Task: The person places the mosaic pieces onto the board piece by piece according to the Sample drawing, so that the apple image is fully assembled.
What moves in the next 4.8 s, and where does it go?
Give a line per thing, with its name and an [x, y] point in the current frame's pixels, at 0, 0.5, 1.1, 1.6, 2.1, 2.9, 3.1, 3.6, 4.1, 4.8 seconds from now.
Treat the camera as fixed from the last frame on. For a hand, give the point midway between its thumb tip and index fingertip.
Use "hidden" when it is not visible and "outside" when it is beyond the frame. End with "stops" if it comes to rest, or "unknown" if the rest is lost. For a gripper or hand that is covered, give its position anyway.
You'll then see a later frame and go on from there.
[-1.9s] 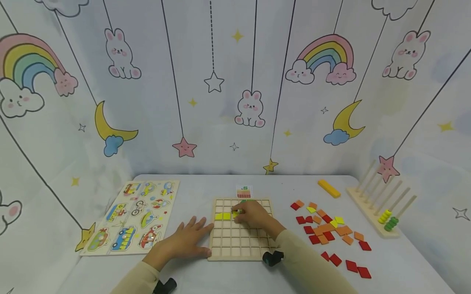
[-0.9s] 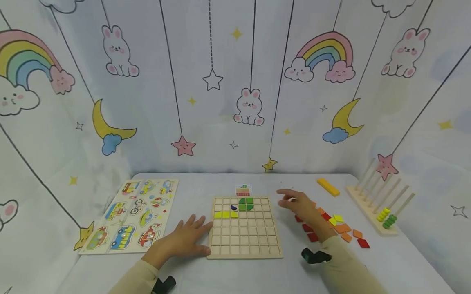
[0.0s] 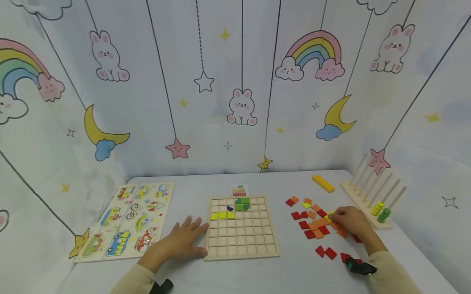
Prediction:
yellow mosaic tile: [328, 218] [326, 217] [323, 205] [299, 195] [248, 204] [238, 214] stops
right hand: [333, 218] [327, 217] [323, 206] [303, 193] [252, 202] [241, 214] [244, 217] [306, 187] [336, 213] [336, 214]

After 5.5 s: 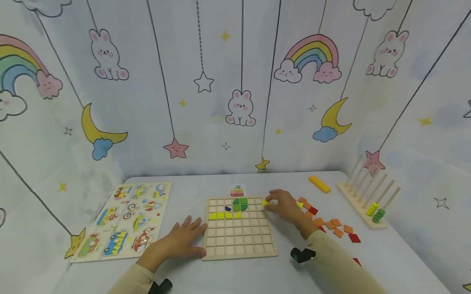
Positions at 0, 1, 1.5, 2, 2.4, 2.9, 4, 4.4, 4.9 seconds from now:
yellow mosaic tile: [266, 203] [245, 214] stops
yellow rounded mosaic tile: [300, 205] [300, 205] [300, 205] [299, 205] [298, 204] [298, 208] [298, 205] [302, 195] [274, 200]
right hand: [268, 206] [247, 214] [299, 201] [301, 207] [301, 206] [300, 200] [297, 204] [302, 194] [276, 199]

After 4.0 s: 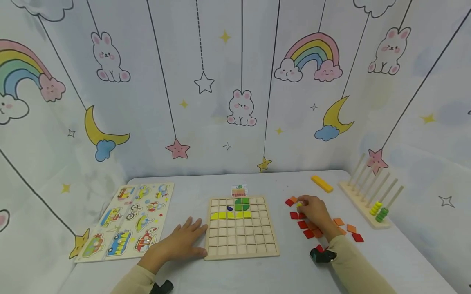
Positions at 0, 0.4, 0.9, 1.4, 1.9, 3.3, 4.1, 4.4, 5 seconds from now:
yellow rounded mosaic tile: [300, 204] [304, 195] [275, 199] [255, 213] stops
right hand: [300, 203] [304, 193] [278, 198] [257, 212] [257, 214] [337, 187] [338, 220] [338, 221] [351, 228]

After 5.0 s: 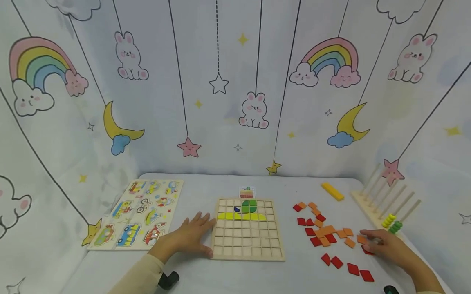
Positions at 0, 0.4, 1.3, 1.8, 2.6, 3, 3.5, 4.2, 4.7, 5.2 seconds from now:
orange mosaic tile: [361, 239] [361, 239] [361, 239] [361, 239] [359, 239] [360, 239] [334, 219] [264, 225] stops
right hand: [362, 240] [368, 241] [366, 244] [363, 242] [361, 242] [363, 242] [334, 223] [265, 228] [264, 228] [315, 199]

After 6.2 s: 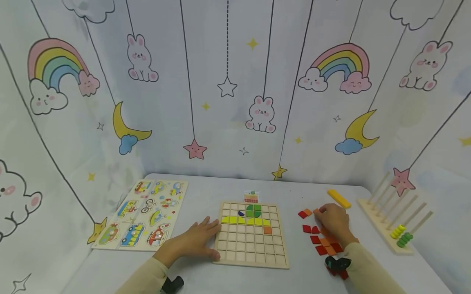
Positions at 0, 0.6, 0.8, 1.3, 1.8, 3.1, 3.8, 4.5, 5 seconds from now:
orange mosaic tile: [317, 212] [314, 204] [293, 206] [259, 228] stops
right hand: [320, 214] [314, 206] [294, 208] [258, 231] [259, 231] [314, 201] [325, 216] stops

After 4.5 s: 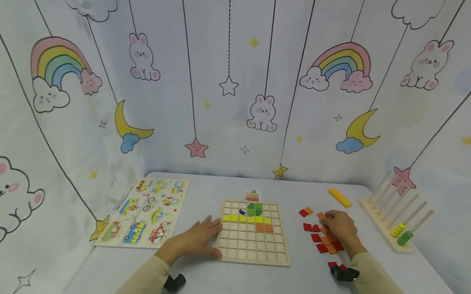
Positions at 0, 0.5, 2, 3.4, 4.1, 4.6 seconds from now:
orange mosaic tile: [321, 216] [320, 216] [251, 226] stops
right hand: [327, 218] [326, 217] [253, 229] [311, 212] [312, 213] [310, 207]

